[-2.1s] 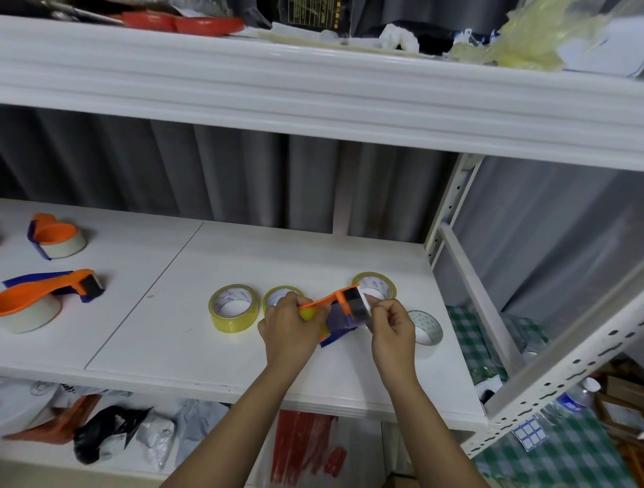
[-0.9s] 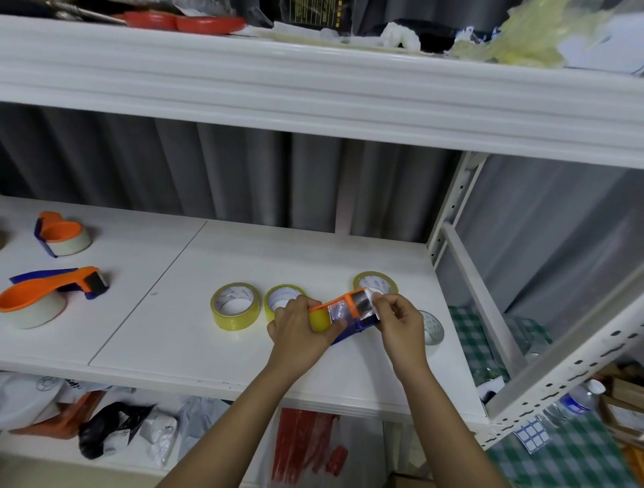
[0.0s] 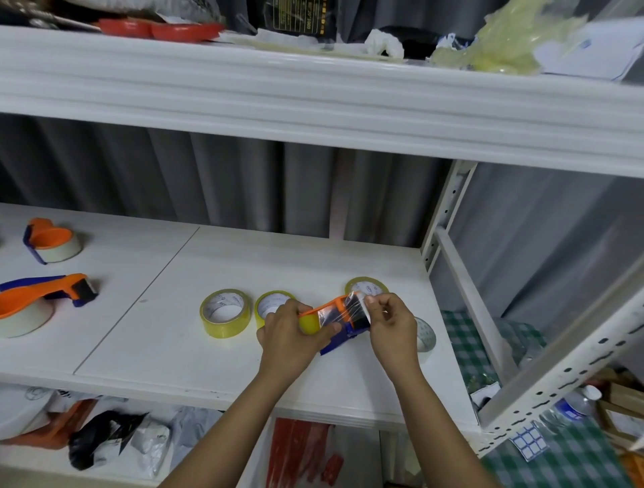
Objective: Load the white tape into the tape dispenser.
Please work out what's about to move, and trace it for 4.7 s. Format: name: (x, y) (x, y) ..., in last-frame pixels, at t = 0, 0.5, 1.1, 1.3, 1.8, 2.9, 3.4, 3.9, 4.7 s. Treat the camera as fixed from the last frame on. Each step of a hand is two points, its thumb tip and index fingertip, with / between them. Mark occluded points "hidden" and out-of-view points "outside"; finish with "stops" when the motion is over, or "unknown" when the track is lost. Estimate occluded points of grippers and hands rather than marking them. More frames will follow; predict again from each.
orange and blue dispenser with yellow tape: (328, 319) (323, 322) (317, 324) (313, 322) (306, 317) (304, 341) (301, 344) (302, 343) (306, 342)
left hand: (337, 320)/(311, 315) (335, 320)/(306, 312) (306, 317)/(303, 311) (299, 316)/(303, 307) (295, 307)/(290, 300) (329, 340)/(315, 308) (326, 342)/(311, 308) (327, 343)/(312, 308) (330, 344)/(317, 310)
right hand: (370, 297)/(368, 306) (366, 295)/(362, 303) (372, 294)/(366, 298) (378, 287)/(372, 289) (369, 283)/(361, 286) (339, 317)/(339, 314) (354, 320)/(351, 310) (329, 312)/(323, 313) (324, 315)/(322, 310)

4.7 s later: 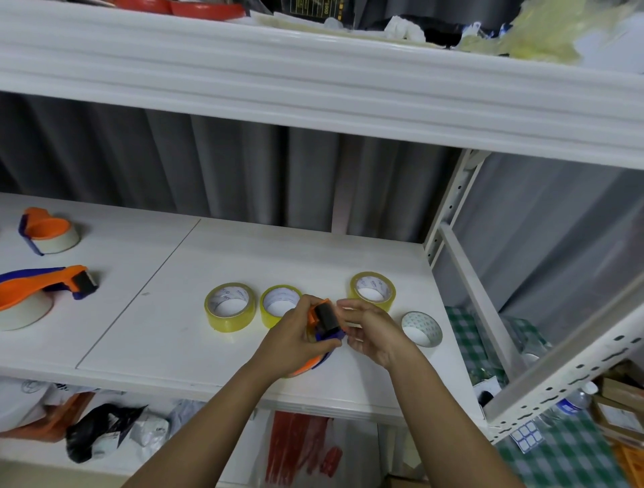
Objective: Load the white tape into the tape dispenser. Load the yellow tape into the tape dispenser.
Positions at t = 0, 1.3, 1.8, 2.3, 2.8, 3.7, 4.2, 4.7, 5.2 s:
orange and blue dispenser with yellow tape: (316, 337) (296, 317) (236, 288) (102, 294) outside outside outside outside outside
left hand: (341, 339)/(327, 305) (308, 286)/(279, 274) (174, 272)/(185, 265) (8, 291)/(51, 288) outside outside outside outside outside
right hand: (334, 310)/(331, 305) (273, 380)/(317, 286) (188, 331)/(221, 264) (14, 304)/(64, 286) outside outside outside outside outside

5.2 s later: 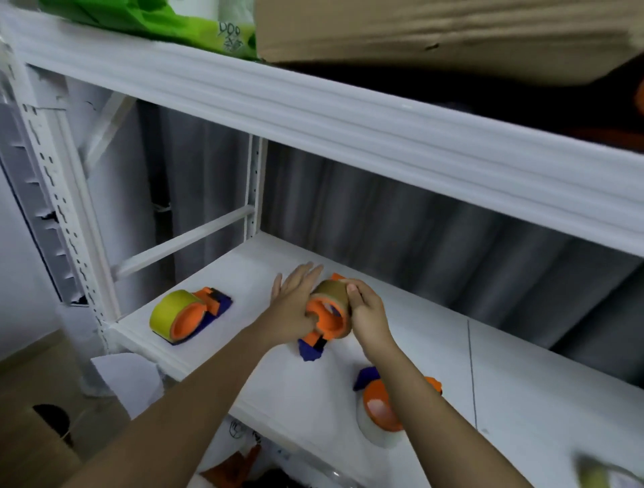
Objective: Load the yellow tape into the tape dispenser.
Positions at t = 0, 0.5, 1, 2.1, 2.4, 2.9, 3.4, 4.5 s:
orange and blue tape dispenser: (323, 322) (461, 399) (605, 463) outside outside outside outside outside
brown tape roll: (331, 308) (479, 373) (619, 438) outside outside outside outside outside
left hand: (312, 310)/(322, 263) (499, 359)/(500, 329) outside/(630, 418) outside outside outside outside outside
right hand: (351, 284)/(337, 282) (511, 340)/(493, 341) outside outside outside outside outside outside

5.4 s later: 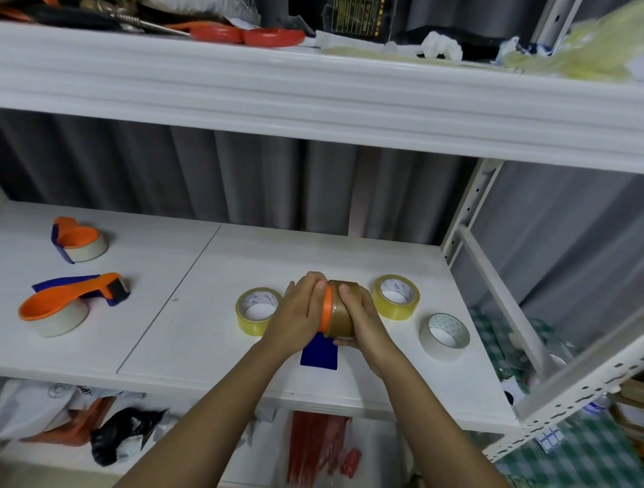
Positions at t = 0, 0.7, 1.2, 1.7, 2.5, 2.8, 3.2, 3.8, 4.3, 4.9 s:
orange and blue tape dispenser: (321, 322) (313, 321) (316, 308) (331, 310) (319, 300) (317, 299) (325, 302) (315, 297) (321, 314) (298, 306)
brown tape roll: (342, 309) (334, 311) (373, 319) (390, 336) stops
yellow tape roll: (395, 297) (395, 297) (395, 297) (395, 297) (390, 289) (376, 282) (364, 287) (341, 287) (346, 303) (322, 288)
left hand: (322, 282)/(330, 285) (312, 277)/(321, 284) (298, 266)/(311, 276) (322, 273)/(329, 278) (308, 265)/(317, 268) (304, 265)/(314, 268) (313, 262)/(324, 266) (299, 256)/(313, 263) (309, 264)/(318, 272) (290, 240)/(303, 260)
right hand: (340, 284)/(337, 284) (333, 294)/(336, 285) (371, 306)/(384, 289) (372, 351)/(395, 308) (388, 296)/(382, 284) (380, 284)/(384, 280) (383, 278)/(366, 273) (345, 270)/(343, 256) (352, 293)/(353, 263) (296, 320)/(334, 245)

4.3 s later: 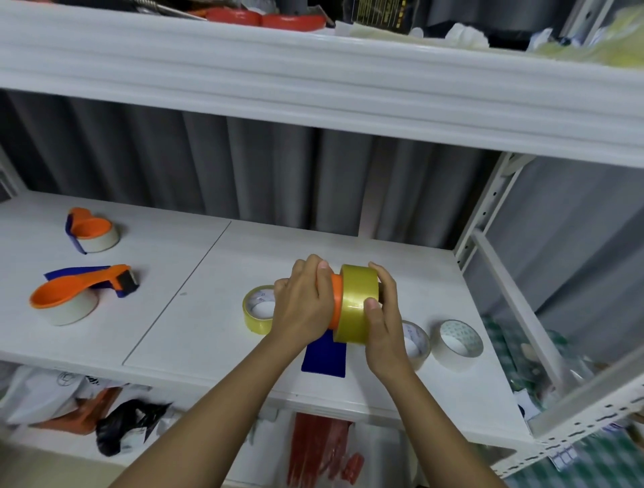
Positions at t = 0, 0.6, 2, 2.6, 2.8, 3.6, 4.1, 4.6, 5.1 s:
orange and blue tape dispenser: (330, 314) (307, 305) (274, 299) (312, 283) (316, 292) (316, 341) (318, 347) (318, 340) (315, 353)
yellow tape roll: (356, 304) (325, 286) (280, 301) (308, 294) (309, 304) (307, 344) (309, 346) (313, 329) (313, 329)
left hand: (320, 262)/(329, 271) (301, 237)/(313, 258) (268, 275)/(284, 270) (304, 283)/(310, 265) (324, 339)/(313, 271) (310, 370)/(317, 321) (310, 370)/(320, 326) (294, 306)/(305, 310) (295, 305)/(301, 324)
right hand: (364, 294)/(365, 263) (304, 320)/(346, 243) (289, 287)/(295, 274) (303, 292)/(337, 281) (310, 299)/(337, 296) (325, 375)/(321, 325) (324, 380)/(319, 333) (333, 321)/(326, 311) (340, 321)/(337, 331)

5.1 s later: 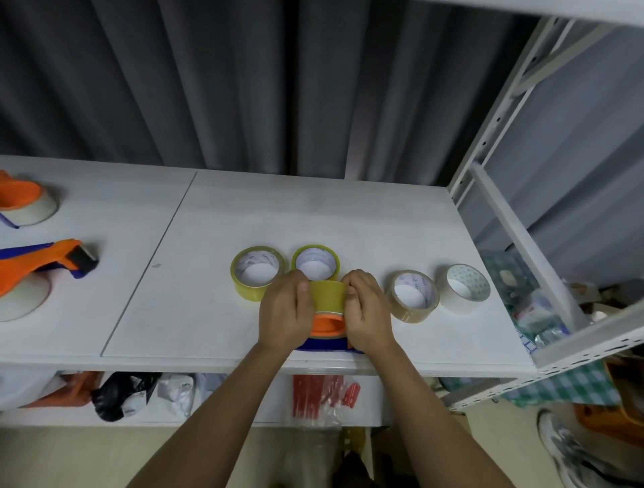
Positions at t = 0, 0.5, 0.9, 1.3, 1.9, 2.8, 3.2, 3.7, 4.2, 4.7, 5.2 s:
yellow tape roll: (326, 302) (323, 317) (321, 321) stops
left hand: (298, 274)/(304, 291) (307, 301)/(302, 316) (318, 302)/(314, 296) (317, 333)/(325, 293) (327, 300)/(337, 288) (329, 296)/(339, 277) (329, 302)/(330, 272) (332, 301)/(332, 271) (332, 302)/(333, 272) (334, 305)/(339, 278) (334, 307)/(339, 289)
right hand: (351, 285)/(346, 294) (340, 296)/(347, 294) (322, 333)/(330, 291) (318, 348)/(333, 284) (333, 315)/(333, 291) (344, 316)/(340, 307) (348, 304)/(345, 307) (352, 302)/(342, 299) (354, 291)/(349, 294) (350, 291)/(343, 295) (353, 284)/(346, 290)

